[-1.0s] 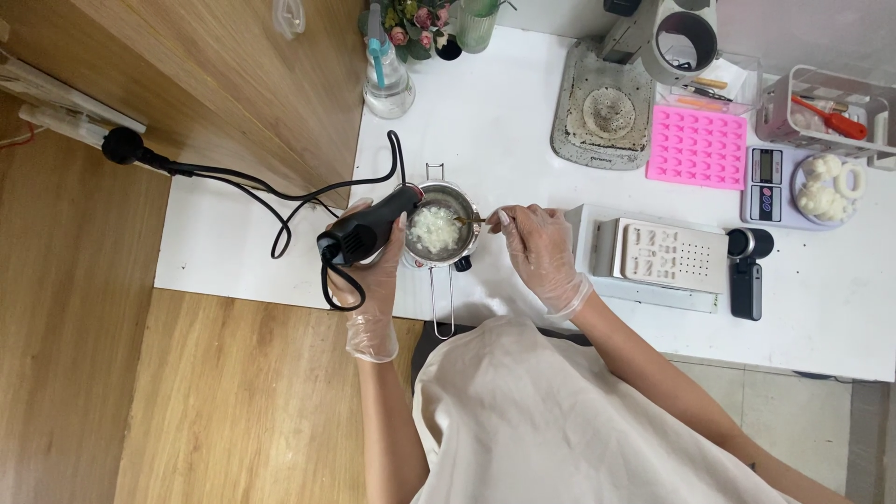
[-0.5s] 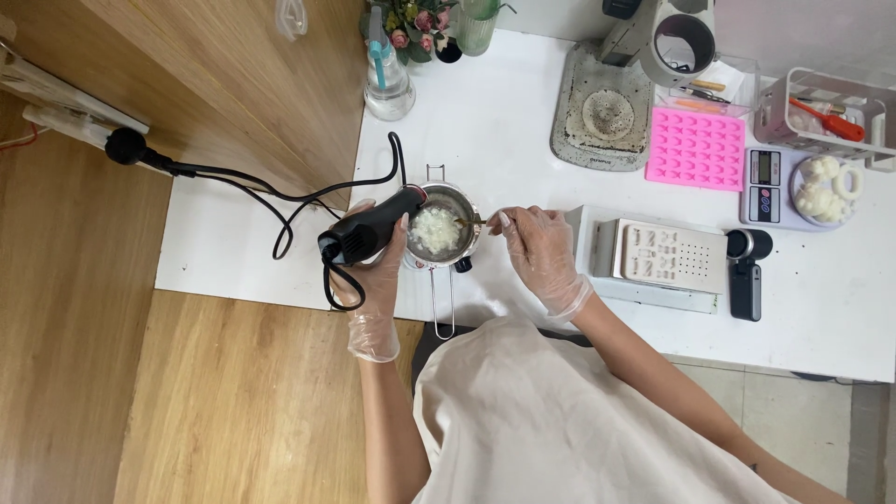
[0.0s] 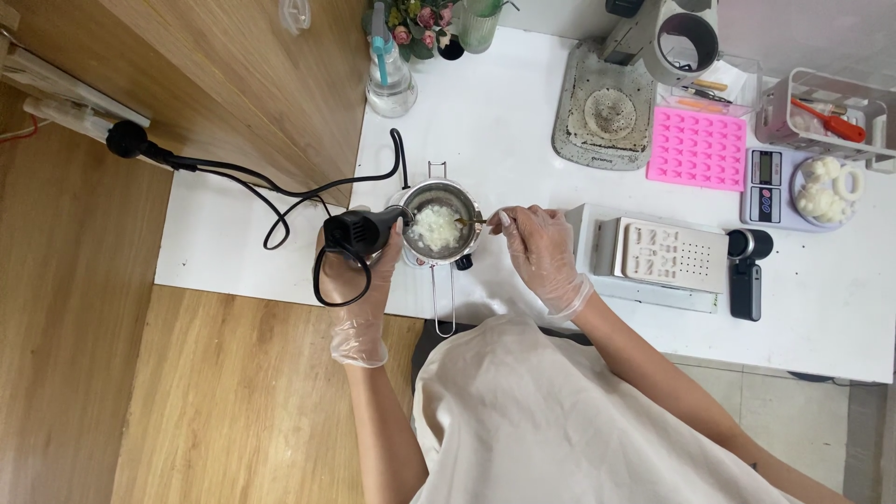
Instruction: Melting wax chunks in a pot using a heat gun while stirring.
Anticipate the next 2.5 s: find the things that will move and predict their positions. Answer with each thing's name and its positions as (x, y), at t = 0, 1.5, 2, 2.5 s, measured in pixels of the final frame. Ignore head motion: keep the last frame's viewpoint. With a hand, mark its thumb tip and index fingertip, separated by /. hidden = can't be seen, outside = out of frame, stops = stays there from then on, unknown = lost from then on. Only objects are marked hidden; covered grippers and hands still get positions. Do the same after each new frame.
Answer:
black heat gun: (361, 231) (449, 153) stops
left hand: (405, 223)/(370, 224) (456, 181)/(430, 156) stops

